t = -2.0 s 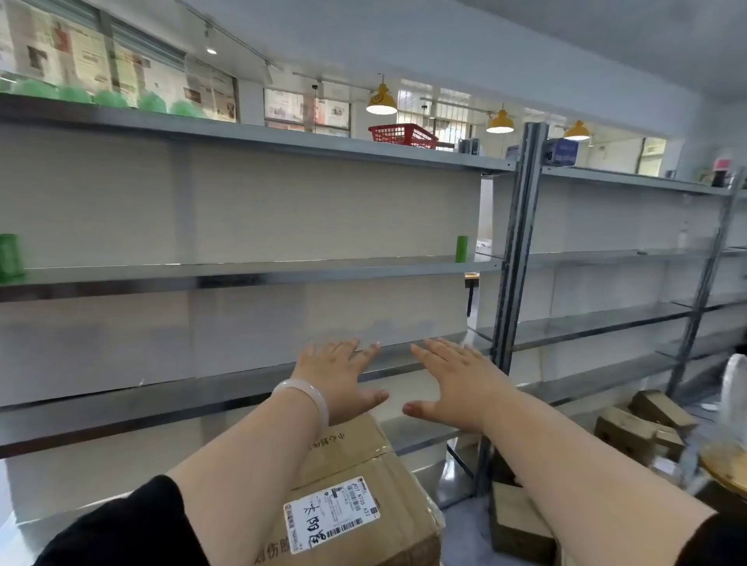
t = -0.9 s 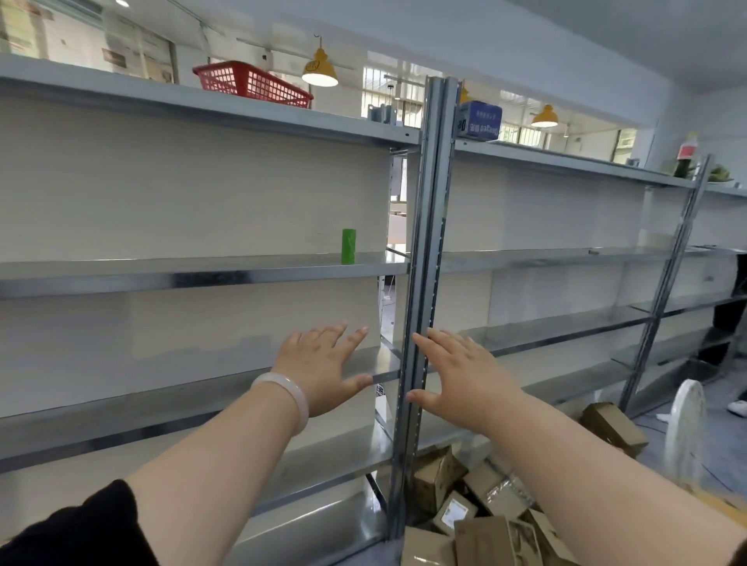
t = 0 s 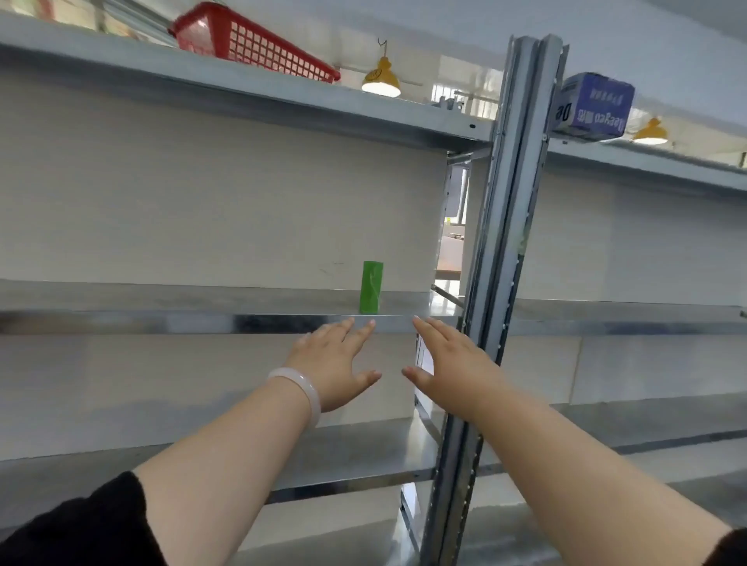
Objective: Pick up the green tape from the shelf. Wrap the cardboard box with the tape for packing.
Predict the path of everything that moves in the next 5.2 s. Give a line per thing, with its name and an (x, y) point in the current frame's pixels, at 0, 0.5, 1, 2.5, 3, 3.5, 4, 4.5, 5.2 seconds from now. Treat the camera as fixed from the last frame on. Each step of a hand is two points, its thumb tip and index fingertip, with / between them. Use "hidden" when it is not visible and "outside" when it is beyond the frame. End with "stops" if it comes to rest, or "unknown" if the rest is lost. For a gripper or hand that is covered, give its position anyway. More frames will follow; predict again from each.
left hand: (380, 364)/(372, 315) (381, 301)/(358, 269) (364, 280)/(353, 273) unknown
right hand: (401, 362)/(414, 308) (395, 293)/(392, 271) (370, 286)/(360, 272) unknown

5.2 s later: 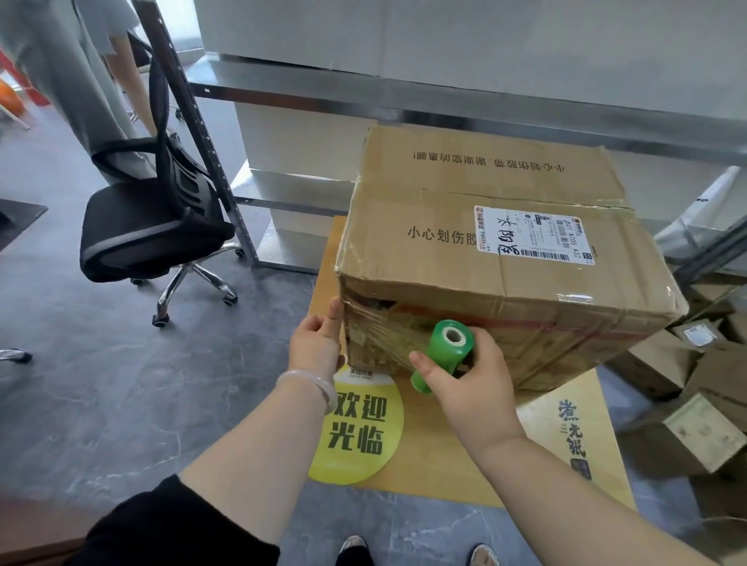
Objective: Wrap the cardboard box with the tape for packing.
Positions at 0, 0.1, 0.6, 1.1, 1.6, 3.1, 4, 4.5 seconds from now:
green roll of wrapping tape: (442, 355) (442, 356) (448, 356) (472, 365) (524, 369) (693, 325) (629, 232) (613, 207)
left hand: (338, 290)/(333, 328) (338, 292)/(325, 331) (405, 325)/(357, 302) (421, 310)/(355, 305) (531, 354)/(451, 361) (719, 305)/(612, 326) (628, 220)/(604, 305) (615, 187)/(598, 258)
right hand: (410, 354)/(438, 343) (409, 355)/(438, 343) (413, 361)/(438, 342) (453, 396)/(465, 353) (520, 389)/(525, 359) (727, 349)/(700, 310) (659, 239)/(646, 229) (640, 204)/(611, 198)

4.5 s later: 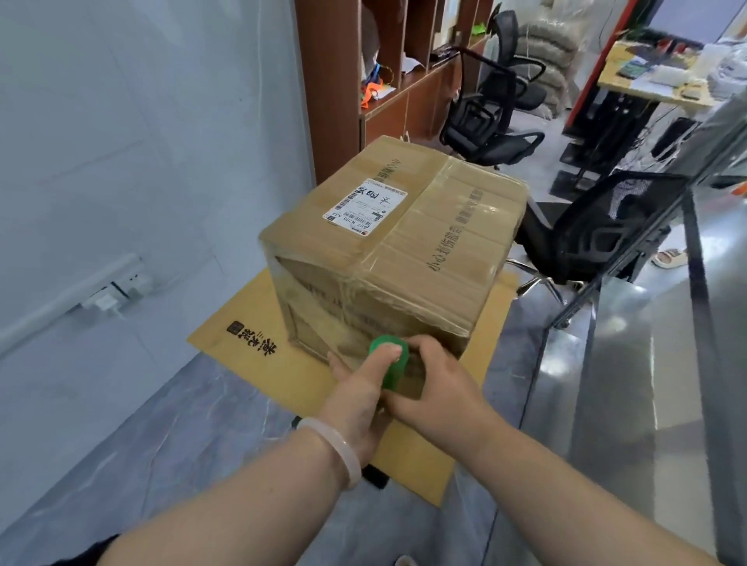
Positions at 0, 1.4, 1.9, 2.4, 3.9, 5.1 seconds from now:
green roll of wrapping tape: (389, 362) (372, 356) (420, 355) (455, 340) (541, 246) (498, 181)
left hand: (406, 347)/(345, 335) (400, 352)/(323, 336) (439, 340)/(351, 347) (476, 320)/(398, 331) (530, 240)/(510, 263) (498, 168)/(476, 202)
right hand: (377, 387)/(395, 342) (403, 381)/(388, 345) (455, 363)/(414, 339) (499, 331)/(438, 321) (577, 231)/(526, 242) (507, 174)/(494, 174)

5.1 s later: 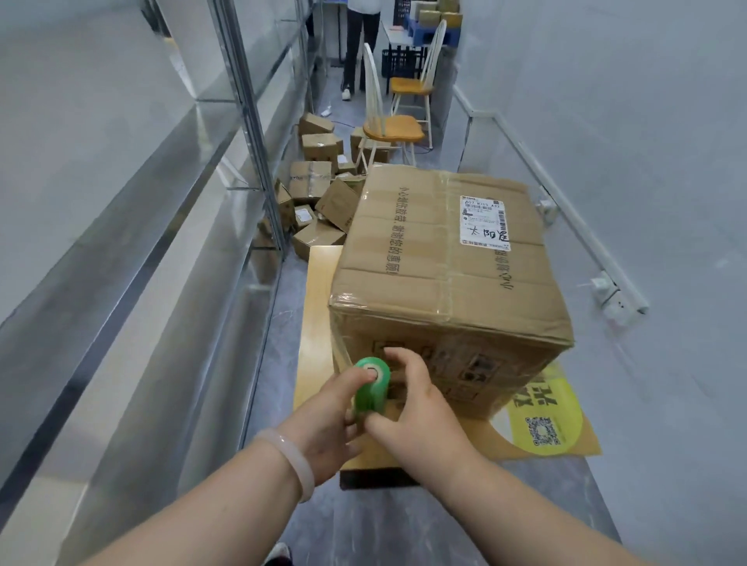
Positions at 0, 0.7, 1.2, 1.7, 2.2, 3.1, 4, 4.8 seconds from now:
green roll of wrapping tape: (371, 385) (454, 379) (486, 392) (560, 393) (600, 385) (569, 337) (549, 307) (542, 261)
left hand: (381, 380)/(385, 377) (476, 374)/(416, 360) (502, 376)/(423, 376) (592, 375)/(484, 387) (637, 370)/(512, 394) (582, 322)/(505, 377) (555, 281)/(527, 355) (534, 247)/(530, 299)
right hand: (364, 413)/(379, 351) (457, 414)/(458, 360) (520, 440)/(477, 364) (596, 432)/(575, 371) (628, 408)/(603, 379) (590, 354)/(561, 336) (574, 293)/(555, 300) (556, 243)/(539, 256)

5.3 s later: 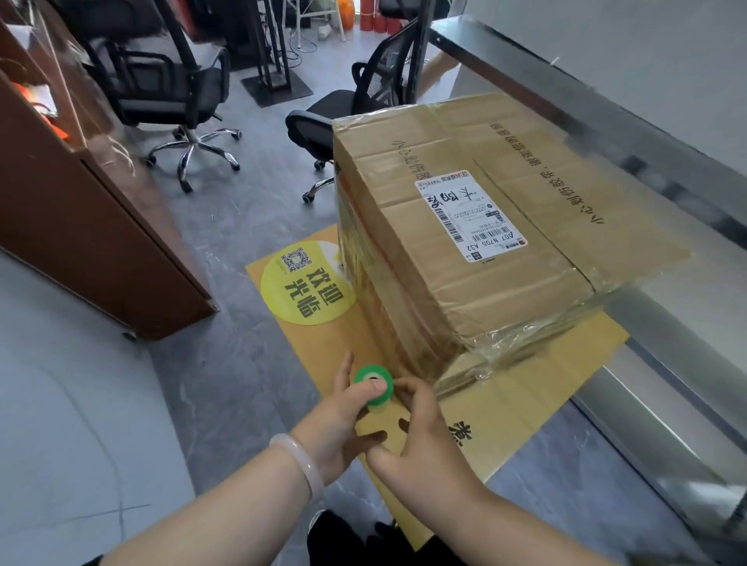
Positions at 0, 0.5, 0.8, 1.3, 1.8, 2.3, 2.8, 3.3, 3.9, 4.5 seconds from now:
green roll of wrapping tape: (372, 387) (448, 422) (505, 413) (552, 387) (586, 367) (635, 346) (621, 290) (592, 296) (599, 304) (567, 284)
left hand: (388, 388)/(364, 347) (475, 427)/(412, 375) (522, 400)/(443, 373) (577, 369)/(464, 393) (578, 348)/(515, 397) (637, 329)/(563, 373) (622, 277)/(558, 335) (587, 286)/(539, 329) (616, 276)/(549, 344) (572, 263)/(564, 330)
right hand: (370, 441)/(383, 385) (450, 462)/(457, 406) (521, 451)/(505, 402) (580, 419)/(555, 359) (634, 393)/(572, 341) (688, 368)/(632, 326) (652, 301)/(628, 277) (629, 304)/(594, 286) (626, 288)/(607, 291) (623, 243)/(586, 278)

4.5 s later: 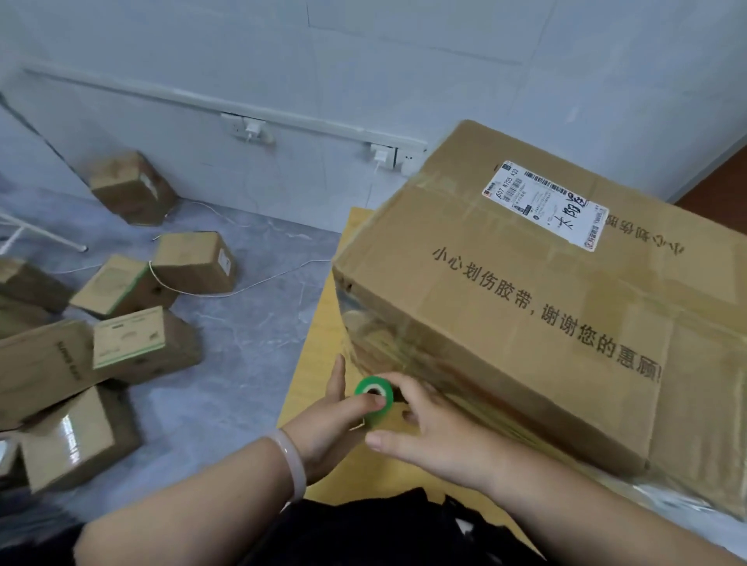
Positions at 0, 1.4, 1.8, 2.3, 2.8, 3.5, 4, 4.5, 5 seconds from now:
green roll of wrapping tape: (373, 399) (491, 503) outside (618, 564) (699, 497) (675, 439) (691, 414) (701, 377) (684, 343)
left hand: (391, 405)/(346, 354) (515, 495)/(443, 461) outside/(523, 506) outside/(545, 513) (734, 487)/(590, 462) (672, 425)/(590, 437) (700, 395)/(594, 416) (699, 356)/(625, 418) (713, 314)/(642, 393)
right hand: (364, 432)/(371, 372) (522, 556)/(488, 471) outside/(551, 530) outside/(656, 557) outside/(704, 473) (729, 476)/(691, 438) (741, 437)/(682, 417) outside/(711, 381) outside/(687, 335)

